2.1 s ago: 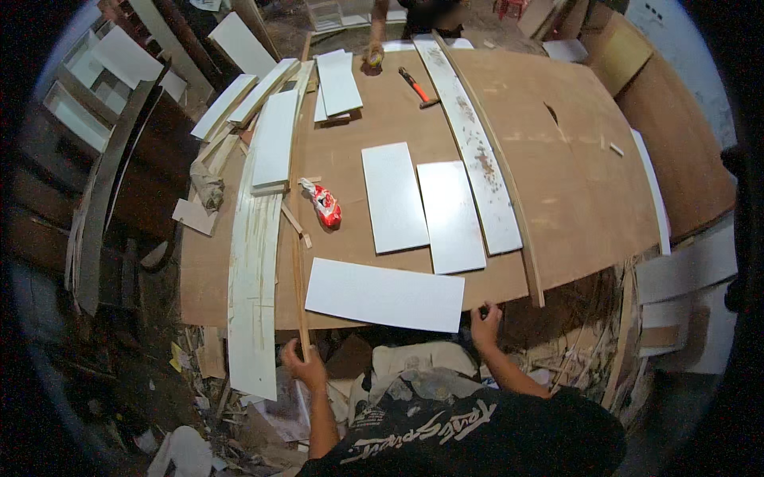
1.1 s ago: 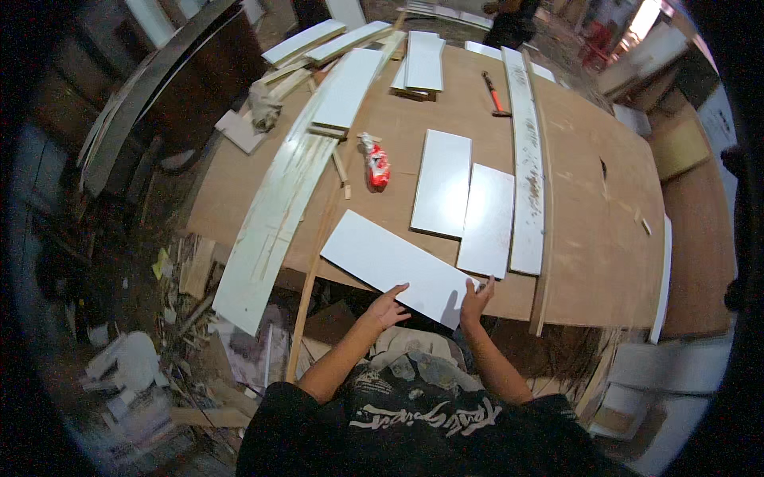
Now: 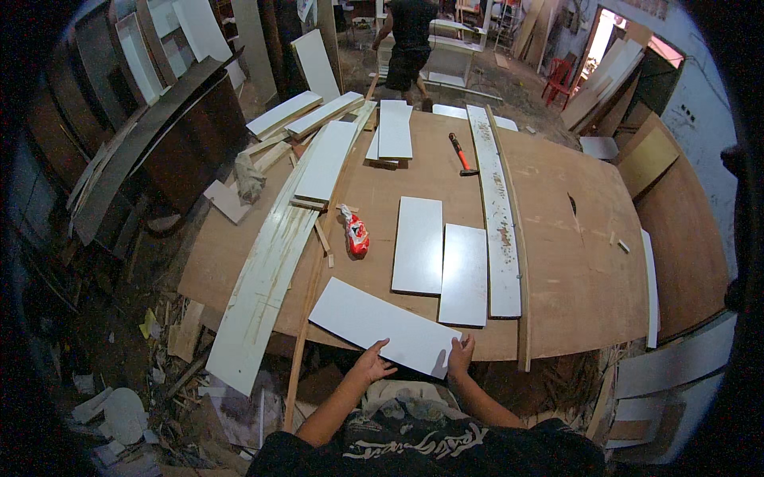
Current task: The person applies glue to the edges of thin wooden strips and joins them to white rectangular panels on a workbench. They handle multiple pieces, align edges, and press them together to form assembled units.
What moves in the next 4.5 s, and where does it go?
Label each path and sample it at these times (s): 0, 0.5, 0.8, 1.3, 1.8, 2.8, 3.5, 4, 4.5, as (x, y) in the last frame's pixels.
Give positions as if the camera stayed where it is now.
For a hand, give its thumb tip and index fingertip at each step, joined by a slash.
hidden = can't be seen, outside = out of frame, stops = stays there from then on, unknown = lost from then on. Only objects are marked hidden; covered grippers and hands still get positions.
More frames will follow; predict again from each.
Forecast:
long white rectangular panel: (384, 327) (386, 327) (387, 327) (385, 338) (414, 321) (400, 261) (405, 246) stops
left hand: (388, 340)/(386, 349) (343, 313)/(311, 310) (334, 307)/(310, 304) (321, 307)/(301, 306) (369, 269)/(358, 267) (352, 292)/(347, 283) (353, 350)/(327, 361) (365, 329)/(345, 338) (358, 341)/(338, 349)
right hand: (454, 338)/(470, 332) (435, 359)/(459, 359) (433, 362)/(449, 359) (434, 392)/(446, 379) (434, 401)/(448, 392) (376, 316)/(367, 328) (423, 349)/(416, 352) (526, 341)/(528, 348) (527, 343)/(552, 348)

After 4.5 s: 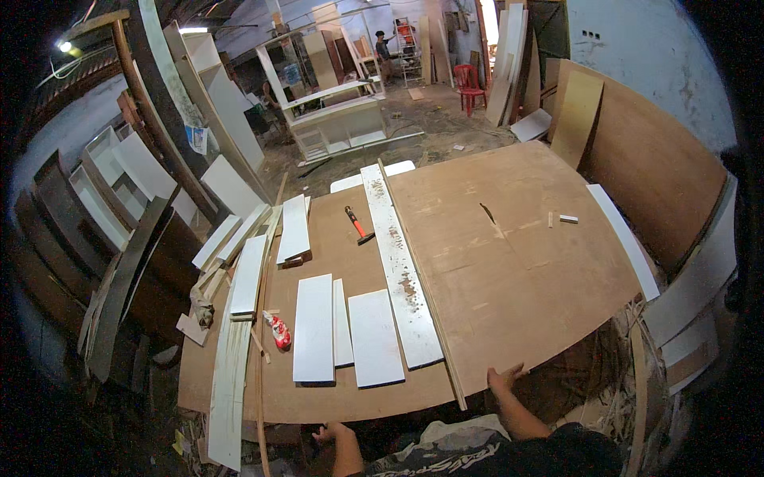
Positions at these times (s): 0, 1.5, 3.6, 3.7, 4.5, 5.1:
left hand: (324, 416)/(311, 426) (354, 451)/(352, 455) (373, 441)/(370, 438) (366, 441)/(362, 441) (350, 387)/(350, 393) (348, 387)/(349, 392)

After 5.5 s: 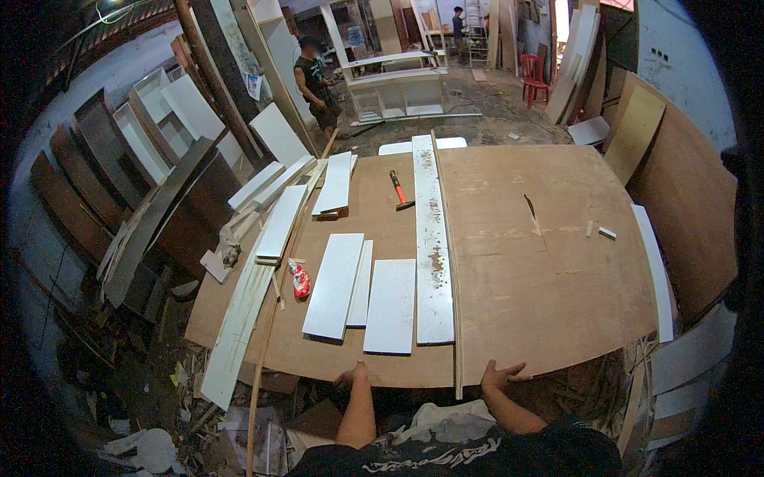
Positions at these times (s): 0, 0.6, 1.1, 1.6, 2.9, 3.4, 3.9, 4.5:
left hand: (351, 353)/(351, 357) (346, 370)/(346, 374) (364, 412)/(358, 411) (339, 371)/(338, 370) (319, 391)/(339, 398) (320, 381)/(335, 395) stops
right hand: (493, 365)/(529, 365) (491, 362)/(529, 365) (492, 362)/(529, 364) (498, 354)/(522, 345) (520, 402)/(535, 401) (517, 400)/(531, 398) (550, 378)/(557, 392) (540, 364)/(557, 369)

